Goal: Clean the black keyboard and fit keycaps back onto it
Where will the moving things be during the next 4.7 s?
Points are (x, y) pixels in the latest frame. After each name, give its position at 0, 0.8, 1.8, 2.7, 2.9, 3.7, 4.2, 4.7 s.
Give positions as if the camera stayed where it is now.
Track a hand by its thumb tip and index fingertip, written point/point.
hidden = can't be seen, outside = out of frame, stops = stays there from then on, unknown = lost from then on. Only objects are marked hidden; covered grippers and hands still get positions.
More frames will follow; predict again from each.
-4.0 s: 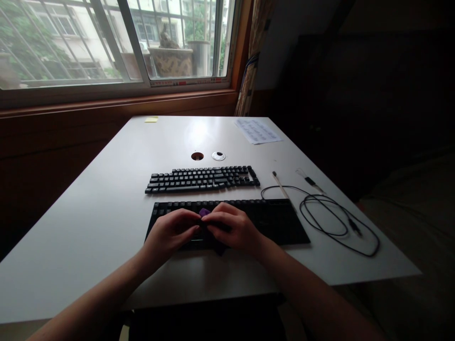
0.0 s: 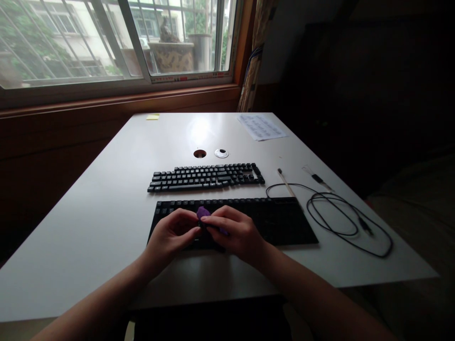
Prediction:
black keycap: (200, 224) (190, 215) (197, 221) (176, 209) stops
left hand: (202, 230)/(199, 222) (190, 219)/(185, 213) (194, 226)/(198, 218) (175, 212)/(175, 208) stops
right hand: (211, 229)/(201, 221) (214, 229)/(206, 226) (212, 231)/(199, 225) (217, 228)/(207, 225) (218, 229)/(207, 226) stops

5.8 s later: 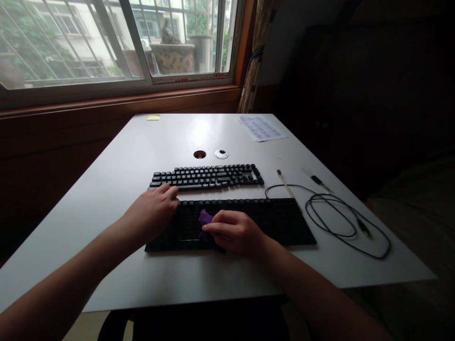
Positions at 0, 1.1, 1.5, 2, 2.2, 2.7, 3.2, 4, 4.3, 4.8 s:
left hand: (170, 208)/(173, 210) (170, 209)/(173, 212) (174, 212)/(177, 209) (174, 210)/(176, 211) (176, 212)/(176, 211) (172, 228)/(179, 212) (178, 229)/(183, 212) (174, 227)/(179, 212) stops

